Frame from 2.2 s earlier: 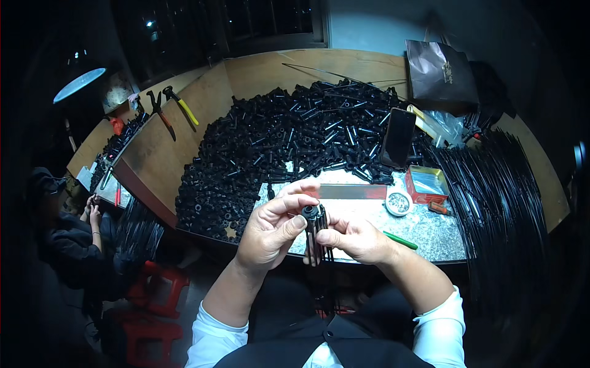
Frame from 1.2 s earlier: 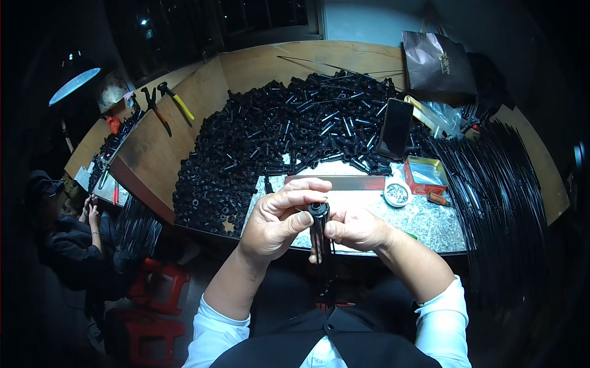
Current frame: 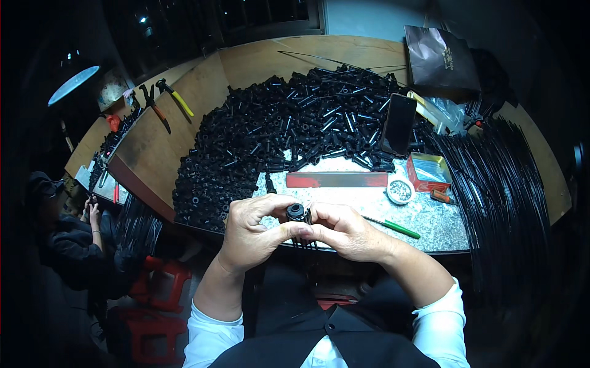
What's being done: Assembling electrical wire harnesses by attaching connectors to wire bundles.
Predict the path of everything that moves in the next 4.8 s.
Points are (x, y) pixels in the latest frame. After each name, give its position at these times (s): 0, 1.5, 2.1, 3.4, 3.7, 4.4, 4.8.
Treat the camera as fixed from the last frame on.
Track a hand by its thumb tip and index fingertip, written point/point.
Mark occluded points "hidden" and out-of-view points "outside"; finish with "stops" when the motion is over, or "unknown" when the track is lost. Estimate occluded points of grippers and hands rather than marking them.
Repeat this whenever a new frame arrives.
black rib bundle with plastic hub: (299, 221) (281, 225) (271, 230) (277, 249) (301, 249) (300, 256) (299, 269)
green-handled pincers: (383, 226) (383, 226) (383, 226) (376, 218) (365, 234) (349, 244) (342, 290)
left hand: (307, 227)/(302, 204) (300, 232)/(286, 210) (284, 222)/(273, 208) (296, 241)/(288, 244) (326, 250)/(308, 237) (332, 259)/(315, 245) (322, 297)/(320, 264)
right hand: (301, 230)/(312, 234) (287, 235)/(302, 231) (287, 246)/(299, 238) (366, 235)/(379, 233) (380, 245)/(392, 236) (368, 244)/(378, 238) (361, 313)/(361, 299)

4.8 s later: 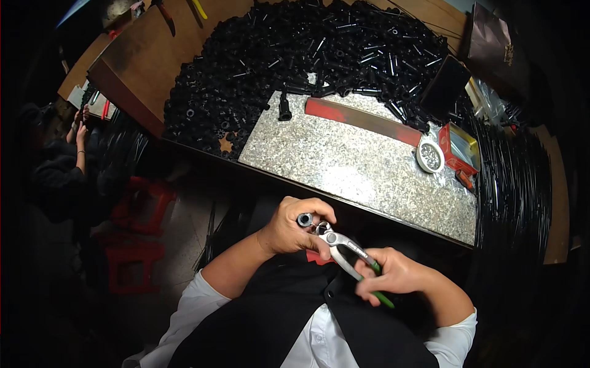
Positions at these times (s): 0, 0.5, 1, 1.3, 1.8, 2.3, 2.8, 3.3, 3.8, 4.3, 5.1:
black rib bundle with plastic hub: (305, 220) (303, 224) (312, 220) (305, 218) (302, 217) (301, 237) (304, 232) (307, 227) (312, 217) stops
green-handled pincers: (353, 259) (355, 264) (359, 236) (351, 239) (352, 235) (434, 143) (409, 144) (415, 139) (384, 205) (369, 217) (371, 228)
left hand: (327, 262)/(329, 218) (317, 270)/(327, 227) (332, 264)/(335, 213) (328, 261)/(330, 209) (328, 254)/(328, 204) (324, 287)/(326, 199) (330, 278)/(326, 195) (336, 271)/(330, 193) (344, 253)/(330, 185) (334, 257)/(322, 182) (337, 256)/(324, 182)
right hand: (361, 285)/(364, 269) (369, 280)/(367, 282) (387, 250)/(374, 217) (373, 260)/(359, 235) (364, 248)/(367, 234) (443, 160)/(445, 152) (427, 156)/(429, 153) (433, 156)/(434, 148) (339, 215)/(341, 210) (318, 223)/(324, 217) (320, 226)/(322, 222)

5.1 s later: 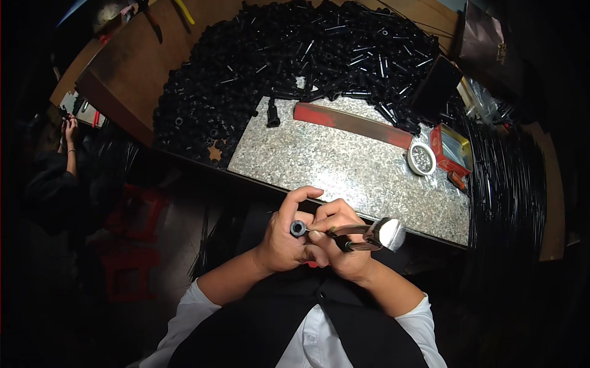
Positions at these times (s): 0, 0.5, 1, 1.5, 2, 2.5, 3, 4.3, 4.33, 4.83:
green-handled pincers: (360, 238) (365, 229) (365, 233) (364, 232) (364, 230) (367, 219) (370, 231) (369, 226) (369, 227) (363, 230)
left hand: (327, 265)/(313, 189) (326, 266)/(314, 189) (335, 262)/(314, 187) (335, 263)/(312, 187) (335, 267)/(312, 187) (336, 266)/(313, 186) (335, 267)/(313, 187) (341, 264)/(319, 189) stops

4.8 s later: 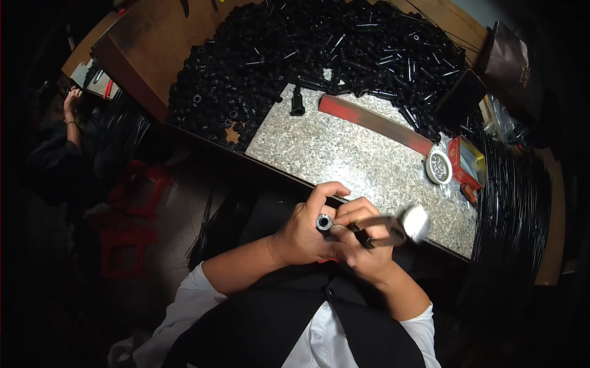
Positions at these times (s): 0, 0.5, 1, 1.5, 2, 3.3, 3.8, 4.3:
black rib bundle with plastic hub: (324, 223) (289, 198) (310, 212) (315, 216) (306, 210) hidden hidden hidden
green-handled pincers: (380, 231) (355, 228) (368, 234) (370, 237) (373, 239) (394, 189) stops
left hand: (355, 261)/(341, 188) (324, 236)/(311, 167) (347, 251)/(335, 188) (352, 257)/(337, 190) (344, 251)/(329, 185) unknown
right hand: (335, 228)/(339, 222) (369, 249)/(366, 209) (380, 244)/(375, 213) (387, 241)/(379, 216) (394, 246)/(383, 219) (439, 212)/(456, 201) (473, 237)/(481, 240) (481, 233)/(482, 235)

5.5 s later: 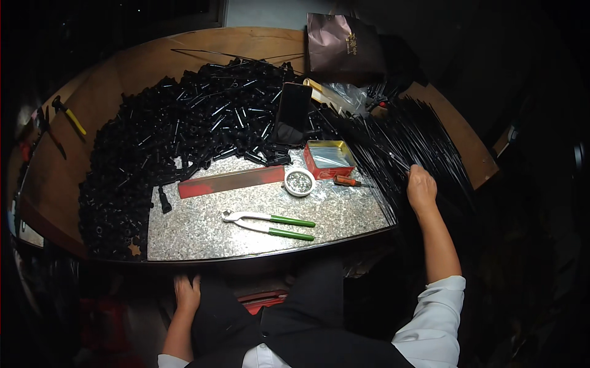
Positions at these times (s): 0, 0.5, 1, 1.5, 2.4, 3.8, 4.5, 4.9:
bunch of long black ribs: (398, 161) (444, 138) (432, 69) (306, 81) (213, 146) (165, 173) (158, 214) (171, 216)
left hand: (198, 277)/(187, 276) (200, 281)/(196, 283) (217, 282)/(216, 281) (223, 224)/(174, 170) (191, 191)/(141, 145) (170, 164)/(162, 152) (176, 200)/(176, 193) (192, 202)/(193, 195)
right hand: (412, 172)/(414, 175) (436, 131)/(435, 130) (452, 115)/(456, 120) (367, 132)/(373, 126) (278, 152)/(282, 133) (254, 240)/(236, 202) (420, 184)/(427, 181) (430, 185)/(433, 187)

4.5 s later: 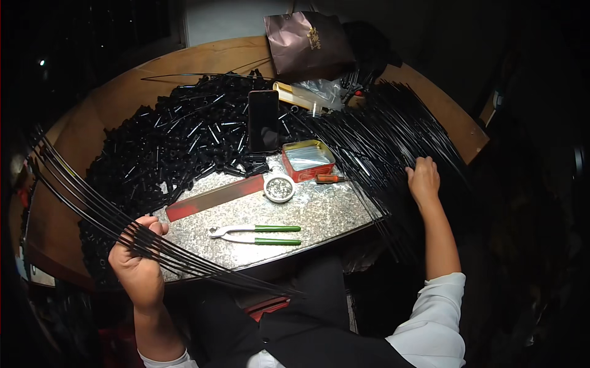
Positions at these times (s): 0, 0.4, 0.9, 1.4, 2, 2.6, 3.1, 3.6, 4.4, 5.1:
green-handled pincers: (255, 235) (255, 235) (255, 235) (263, 230) (271, 225) (293, 215) stops
bunch of long black ribs: (143, 241) (153, 242) (159, 203) (160, 212) (154, 207) (211, 207) (214, 229) (188, 165) (192, 164) (215, 245)
pair of long black ribs: hidden hidden (354, 95) (154, 174) hidden hidden hidden hidden hidden hidden
left hand: (156, 226)/(156, 220) (169, 226)/(169, 220) (203, 213)/(195, 198) (186, 213)/(185, 194) (175, 201)/(175, 188) (224, 229)/(232, 216) (221, 269)/(235, 243) (202, 164)/(206, 156) (206, 169)/(211, 158) (226, 255)/(231, 238)
right hand: (408, 168)/(415, 164) (419, 167)/(422, 168) (378, 130)/(378, 134) (218, 233)/(213, 228) (281, 234)/(279, 216) (252, 282)/(255, 286) (248, 284)/(250, 285) (240, 245)/(235, 251) (236, 252)/(242, 256) (253, 285)/(255, 282)

